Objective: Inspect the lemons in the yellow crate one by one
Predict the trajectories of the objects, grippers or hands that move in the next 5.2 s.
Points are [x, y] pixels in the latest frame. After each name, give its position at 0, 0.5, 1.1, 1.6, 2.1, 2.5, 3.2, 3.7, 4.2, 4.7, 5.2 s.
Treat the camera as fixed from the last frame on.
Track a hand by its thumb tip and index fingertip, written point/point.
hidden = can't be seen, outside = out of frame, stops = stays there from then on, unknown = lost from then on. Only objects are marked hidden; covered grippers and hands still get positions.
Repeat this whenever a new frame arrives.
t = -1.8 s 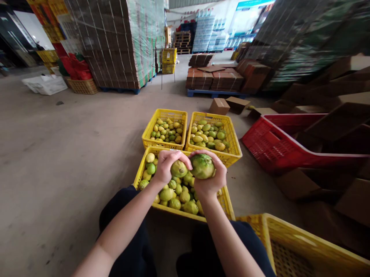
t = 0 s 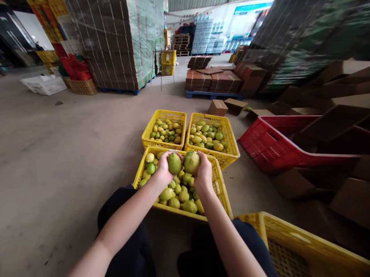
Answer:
small yellow-green lemon: [174, 163] [177, 156] [176, 156] [175, 156] [174, 156] [175, 157] [174, 156] [176, 157] [178, 155] [179, 150] [182, 148]
large green lemon with a pale side: [192, 162] [195, 158] [195, 159] [193, 157] [193, 156] [194, 155] [194, 157] [194, 157] [193, 157] [196, 151] [199, 149]
left hand: [172, 152]/[176, 153] [171, 149]/[177, 148] [172, 149]/[178, 149] [170, 149]/[176, 148] [170, 150]/[176, 148] [171, 150]/[177, 148] [170, 151]/[180, 148] [171, 151]/[181, 150] [174, 147]/[179, 149] [182, 147]/[177, 144] [191, 154]/[182, 142]
right hand: [199, 150]/[194, 154] [199, 149]/[195, 150] [199, 151]/[194, 150] [197, 152]/[193, 150] [198, 151]/[189, 151] [200, 151]/[190, 151] [199, 152]/[191, 152] [200, 152]/[191, 152] [198, 151]/[193, 151] [192, 150]/[202, 145] [192, 154]/[204, 140]

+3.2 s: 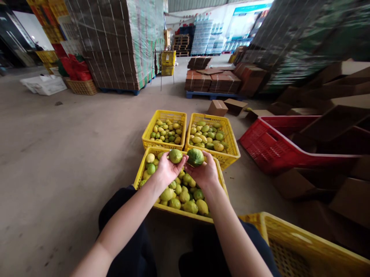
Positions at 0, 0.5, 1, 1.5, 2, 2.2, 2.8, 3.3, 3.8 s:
small yellow-green lemon: [175, 156] [177, 157] [179, 155] [180, 151] stops
large green lemon with a pale side: [195, 157] [195, 158] [195, 157] [197, 151] stops
left hand: [171, 152]/[181, 149] [172, 151]/[182, 151] [175, 148]/[180, 149] [183, 147]/[178, 144] [192, 154]/[184, 143] [191, 153]/[183, 142] stops
right hand: [200, 152]/[192, 152] [201, 152]/[192, 153] [200, 152]/[194, 152] [193, 150]/[203, 145] [194, 154]/[205, 141] [193, 154]/[205, 142] stops

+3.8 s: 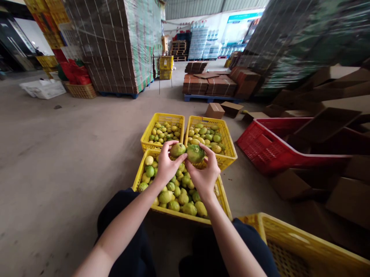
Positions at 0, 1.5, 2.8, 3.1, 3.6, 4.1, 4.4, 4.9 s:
small yellow-green lemon: [177, 150] [172, 155] [169, 157] [166, 157] [167, 157] stops
large green lemon with a pale side: [195, 153] [198, 161] [193, 162] [193, 164] stops
left hand: [186, 154]/[178, 143] [172, 143]/[177, 150] [168, 146]/[171, 146] [166, 148]/[170, 148] [166, 147]/[167, 145] [166, 149]/[170, 147] [168, 147]/[171, 147] [170, 148]/[176, 148]
right hand: [189, 157]/[199, 145] [201, 148]/[199, 151] [194, 148]/[191, 151] [196, 149]/[190, 152] [195, 150]/[195, 153] [196, 152]/[192, 152] [194, 151]/[191, 150] [196, 150]/[188, 152]

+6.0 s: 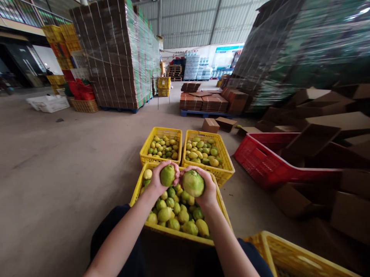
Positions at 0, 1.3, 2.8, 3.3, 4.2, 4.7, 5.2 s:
small yellow-green lemon: [167, 175] [169, 169] [177, 167] [175, 166] [168, 167] [167, 171] [169, 170]
large green lemon with a pale side: [193, 183] [187, 174] [191, 169] [191, 170] [187, 177] stops
left hand: [171, 161]/[176, 171] [164, 162]/[170, 161] [184, 171]/[182, 165] [183, 168]/[179, 161] [166, 160]/[175, 157] [167, 160]/[169, 161] [168, 160]/[171, 161]
right hand: [196, 169]/[187, 171] [190, 166]/[188, 167] [186, 173]/[189, 160] [183, 173]/[189, 161] [189, 164]/[185, 168] [191, 168]/[187, 168] [189, 167]/[188, 167]

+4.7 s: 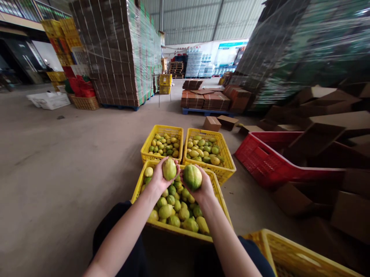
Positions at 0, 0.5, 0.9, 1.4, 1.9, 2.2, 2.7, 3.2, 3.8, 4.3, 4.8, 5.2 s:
small yellow-green lemon: [169, 169] [171, 168] [170, 168] [171, 169] [170, 169] [171, 169] [168, 166] [168, 166] [169, 166] [170, 161] [176, 163] [179, 164]
large green lemon with a pale side: [193, 177] [190, 176] [191, 176] [190, 176] [188, 176] [187, 176] [193, 175] [187, 175] [187, 173] [189, 171] [194, 167] [197, 166]
left hand: [169, 158]/[171, 159] [170, 158]/[173, 159] [167, 158]/[172, 158] [168, 160]/[173, 159] [168, 161]/[171, 159] [168, 161]/[171, 159] [166, 161]/[174, 159] [168, 158]/[171, 158] [166, 160]/[173, 159] [172, 157]/[168, 152] [185, 167]/[183, 155] [187, 168]/[187, 157]
right hand: [193, 166]/[189, 167] [191, 165]/[190, 165] [192, 164]/[189, 165] [191, 166]/[190, 166] [191, 168]/[188, 166] [190, 168]/[188, 166] [194, 166]/[189, 166] [190, 169]/[187, 167] [190, 167]/[187, 164] [190, 163]/[194, 164] [186, 169]/[192, 157] [190, 168]/[198, 156]

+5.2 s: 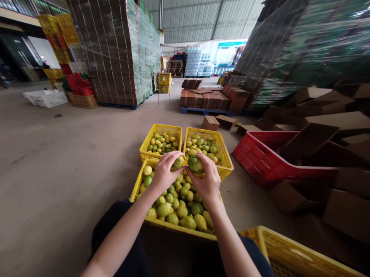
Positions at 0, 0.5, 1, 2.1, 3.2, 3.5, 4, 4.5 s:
small yellow-green lemon: [177, 162] [176, 161] [173, 159] [167, 164] [167, 164] [167, 165] [172, 169] [171, 170]
large green lemon with a pale side: [195, 164] [195, 164] [194, 164] [196, 173] [191, 172] [196, 173] stops
left hand: [185, 166]/[186, 155] [185, 167]/[181, 154] [183, 165]/[176, 151] [165, 151]/[170, 154] [165, 154]/[172, 152] [165, 156]/[170, 149] [168, 158]/[171, 152] [169, 161]/[171, 155]
right hand: [189, 166]/[196, 154] [188, 167]/[196, 155] [187, 167]/[195, 155] [198, 164]/[192, 163] [196, 165]/[189, 161] [200, 162]/[193, 158] [203, 164]/[201, 160] [203, 166]/[201, 161]

